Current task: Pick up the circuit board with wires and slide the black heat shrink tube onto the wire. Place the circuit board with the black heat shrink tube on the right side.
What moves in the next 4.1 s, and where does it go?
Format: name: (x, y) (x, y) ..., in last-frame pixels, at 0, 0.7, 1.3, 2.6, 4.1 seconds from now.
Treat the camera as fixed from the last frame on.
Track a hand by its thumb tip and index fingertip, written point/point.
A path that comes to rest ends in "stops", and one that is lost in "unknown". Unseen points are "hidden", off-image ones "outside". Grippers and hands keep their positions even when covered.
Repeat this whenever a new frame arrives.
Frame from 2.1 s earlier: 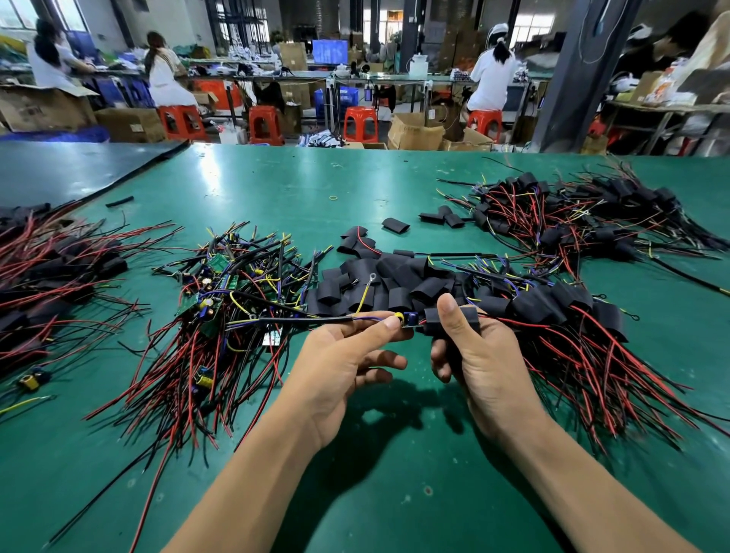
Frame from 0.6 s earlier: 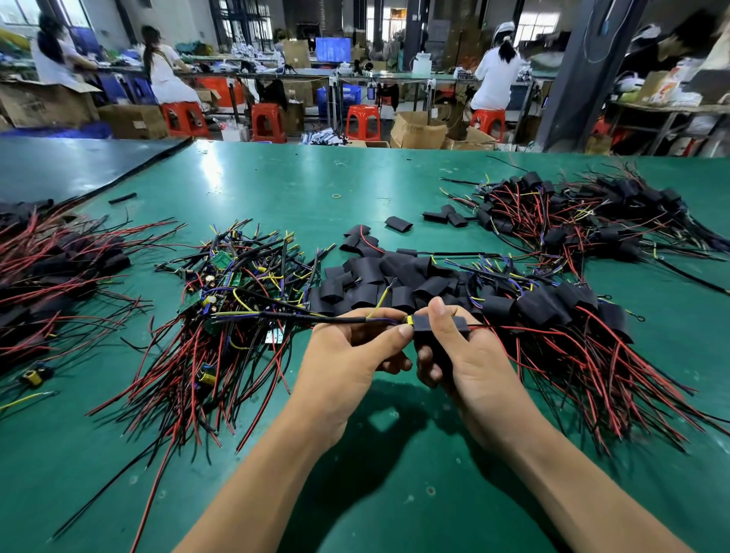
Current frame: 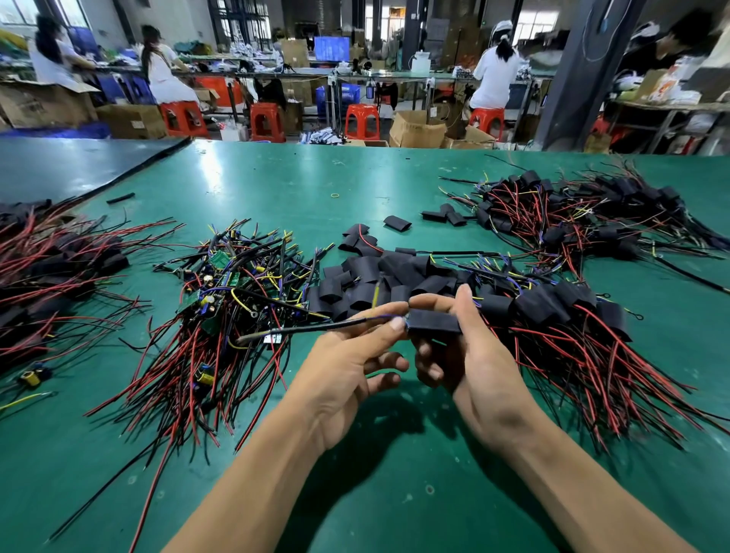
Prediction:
circuit board with wires: (429, 325) (411, 323) (503, 288) stops
black heat shrink tube: (433, 325) (417, 323) (504, 288) stops
circuit board with wires: hidden hidden hidden (303, 315) (422, 305)
black heat shrink tube: hidden hidden (358, 330) (358, 330) (410, 346)
left hand: (409, 327)/(418, 311) (388, 325)/(394, 314) (317, 336)/(319, 317) (326, 335)/(316, 325) (401, 318)/(407, 352)
right hand: (457, 287)/(405, 306) (432, 308)/(420, 325) (536, 286)/(476, 279) (446, 317)/(446, 298) (431, 313)/(424, 303)

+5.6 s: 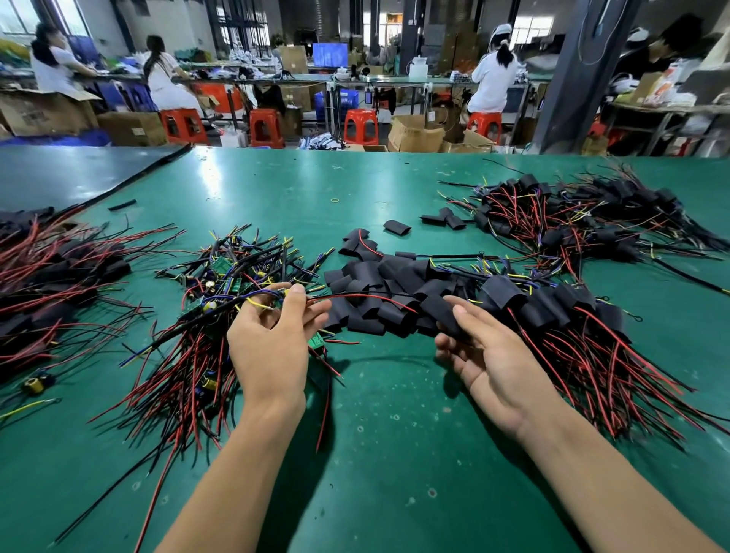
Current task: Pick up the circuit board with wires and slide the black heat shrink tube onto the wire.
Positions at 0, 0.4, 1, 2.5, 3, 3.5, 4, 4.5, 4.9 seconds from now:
circuit board with wires: (290, 296) (289, 296) (292, 296) (402, 310) (401, 313) (399, 315) (400, 316) (413, 316) (408, 329)
black heat shrink tube: (444, 315) (450, 318) (448, 311) (440, 312) (428, 315) (421, 316) (414, 319) (427, 319) (417, 331)
left hand: (295, 286)/(293, 287) (295, 285)/(293, 290) (301, 281)/(300, 288) (392, 311)/(407, 314) (393, 309)/(408, 313) (393, 309)/(399, 317) (390, 304)/(392, 309) (393, 315)/(403, 305) (392, 328)/(405, 325)
right hand: (447, 312)/(438, 300) (450, 314)/(435, 302) (445, 309)/(442, 316) (443, 308)/(430, 303) (429, 314)/(419, 311) (425, 314)/(413, 313) (406, 330)/(407, 313) (425, 310)/(398, 327) (418, 320)/(391, 345)

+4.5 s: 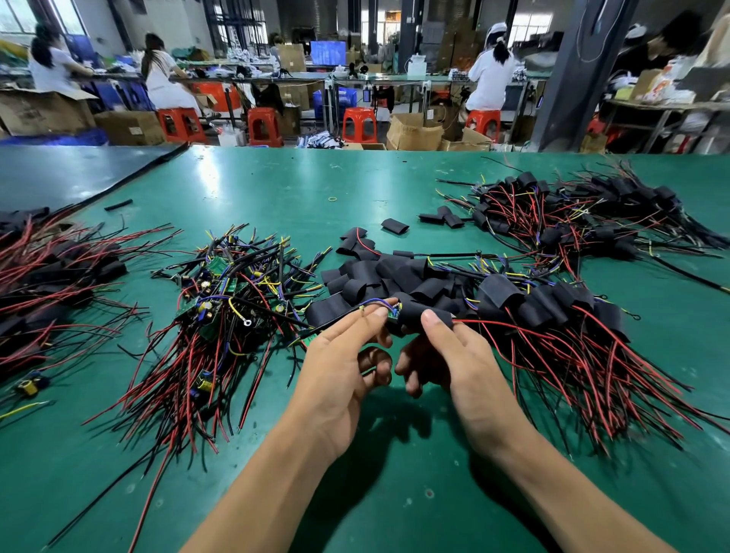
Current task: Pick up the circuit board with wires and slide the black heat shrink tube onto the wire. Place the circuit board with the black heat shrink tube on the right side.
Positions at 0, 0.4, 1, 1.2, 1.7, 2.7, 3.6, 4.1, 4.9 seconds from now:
circuit board with wires: (411, 316) (406, 328) (416, 314) (513, 278) (453, 312) stops
black heat shrink tube: (424, 318) (415, 331) (427, 317) (516, 281) (454, 316) stops
circuit board with wires: hidden hidden hidden hidden hidden (359, 324) (323, 313) (337, 322) (327, 311)
left hand: (390, 314)/(401, 305) (390, 328)/(403, 325) (395, 321)/(401, 325) (379, 328)/(386, 332) (327, 334)/(302, 325) (368, 335)/(372, 328) (328, 330)/(332, 299) (342, 340)/(344, 312) (329, 306)/(324, 296)
right hand: (423, 309)/(395, 327) (415, 319)/(388, 345) (430, 307)/(409, 324) (528, 272)/(491, 295) (550, 282)/(542, 327) (402, 351)/(396, 343) (388, 362)/(379, 342) (379, 366)/(378, 341) (408, 371)/(412, 342)

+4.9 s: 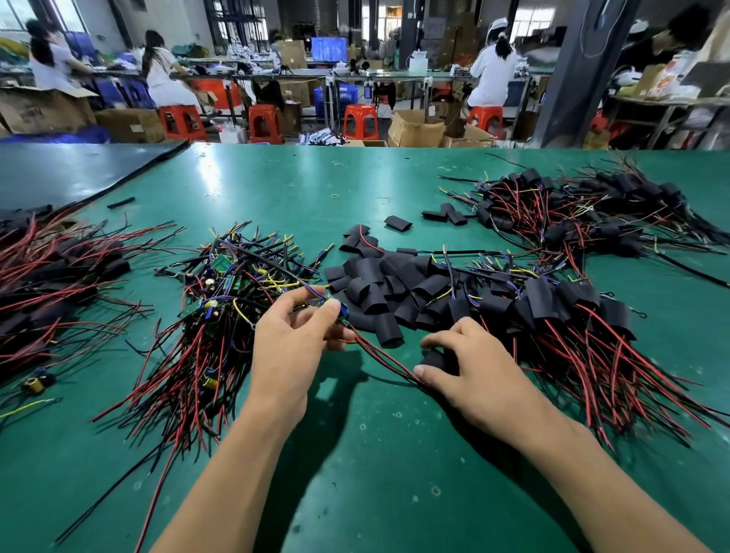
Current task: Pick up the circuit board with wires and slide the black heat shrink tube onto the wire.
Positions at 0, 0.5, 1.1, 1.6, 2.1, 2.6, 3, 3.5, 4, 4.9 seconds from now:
circuit board with wires: (332, 308) (306, 304) (296, 296) (297, 296) (311, 298) (314, 299) (318, 300) (321, 303) (322, 302) (393, 322)
black heat shrink tube: (439, 359) (443, 349) (450, 312) (452, 311) (450, 307) (452, 309) (448, 309) (457, 312) (454, 315) (453, 305)
left hand: (334, 303)/(328, 293) (307, 296)/(296, 292) (294, 285)/(280, 292) (297, 284)/(279, 285) (312, 288)/(296, 293) (314, 288)/(300, 290) (318, 290)/(307, 298) (319, 293)/(309, 300) (319, 292)/(309, 300) (383, 320)/(384, 322)
right hand: (413, 368)/(417, 339) (428, 358)/(426, 332) (444, 312)/(443, 302) (443, 312)/(435, 302) (452, 306)/(446, 297) (456, 304)/(446, 302) (452, 298)/(436, 303) (450, 302)/(446, 307) (447, 305)/(445, 313) (447, 307)/(447, 297)

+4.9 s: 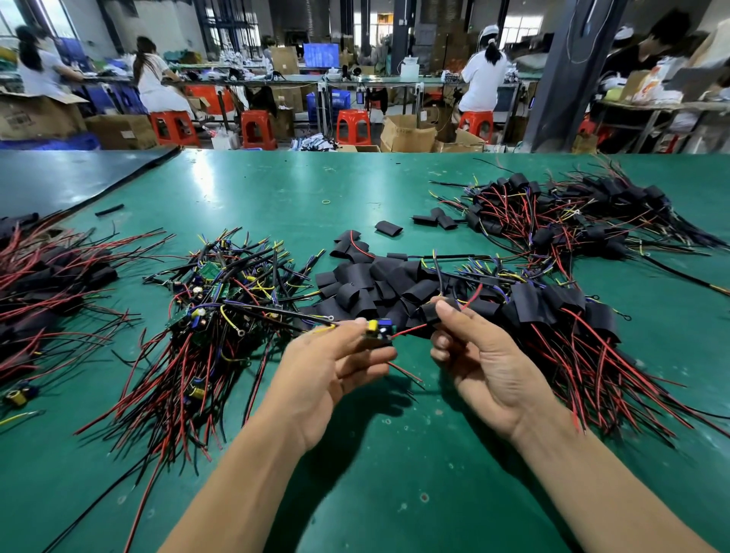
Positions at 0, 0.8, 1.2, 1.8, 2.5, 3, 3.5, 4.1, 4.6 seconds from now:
circuit board with wires: (380, 328) (392, 330) (396, 323) (391, 322) (404, 333) (401, 338) (398, 327) (404, 325) (407, 325)
black heat shrink tube: (439, 310) (421, 320) (425, 314) (417, 320) (422, 329) (418, 336) (422, 317) stops
left hand: (370, 326)/(371, 328) (382, 326)/(383, 333) (381, 326)/(384, 319) (381, 327)/(382, 320) (398, 341)/(395, 332) (394, 337)/(390, 332) (387, 332)/(391, 331) (392, 329)/(395, 337) (393, 329)/(394, 340)
right hand: (433, 312)/(433, 303) (420, 323)/(419, 314) (426, 317)/(426, 312) (414, 326)/(408, 318) (428, 308)/(400, 307) (417, 314)/(392, 320) (415, 322)/(406, 308) (419, 315)/(417, 328) (421, 310)/(425, 331)

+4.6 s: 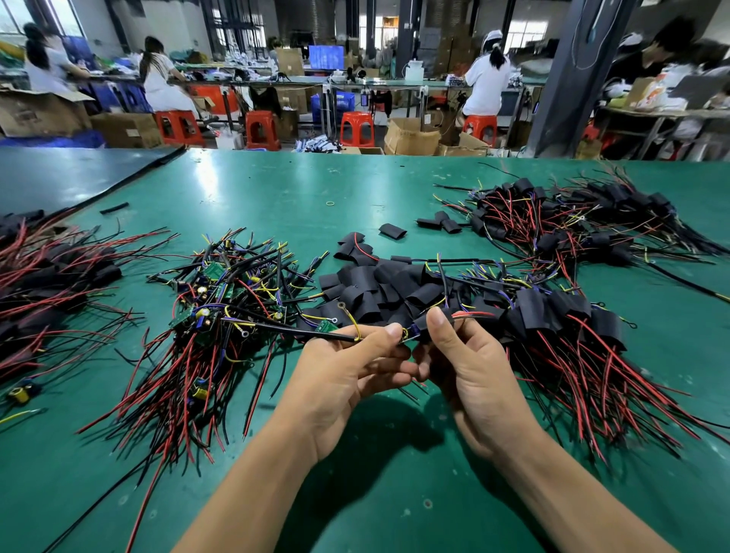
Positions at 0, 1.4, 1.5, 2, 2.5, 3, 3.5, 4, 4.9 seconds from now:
circuit board with wires: (414, 330) (408, 333) (406, 329) (398, 324) (401, 336) (400, 329) (397, 328) (401, 331) (409, 341)
black heat shrink tube: (433, 324) (424, 334) (422, 331) (415, 322) (406, 334) (408, 328) (402, 327) (406, 331) (414, 341)
left hand: (400, 333)/(400, 344) (399, 331)/(405, 338) (395, 328)/(405, 332) (386, 334)/(392, 325) (399, 340)/(404, 326) (385, 331)/(390, 322) (385, 339)/(385, 326) (391, 336)/(391, 330) (397, 338)/(397, 342)
right hand: (428, 314)/(431, 335) (403, 337)/(393, 323) (403, 332)/(392, 309) (436, 310)/(405, 290) (414, 328)/(393, 306) (429, 317)/(400, 314) (422, 321)/(403, 314) (419, 328)/(417, 323) (417, 326)/(410, 331)

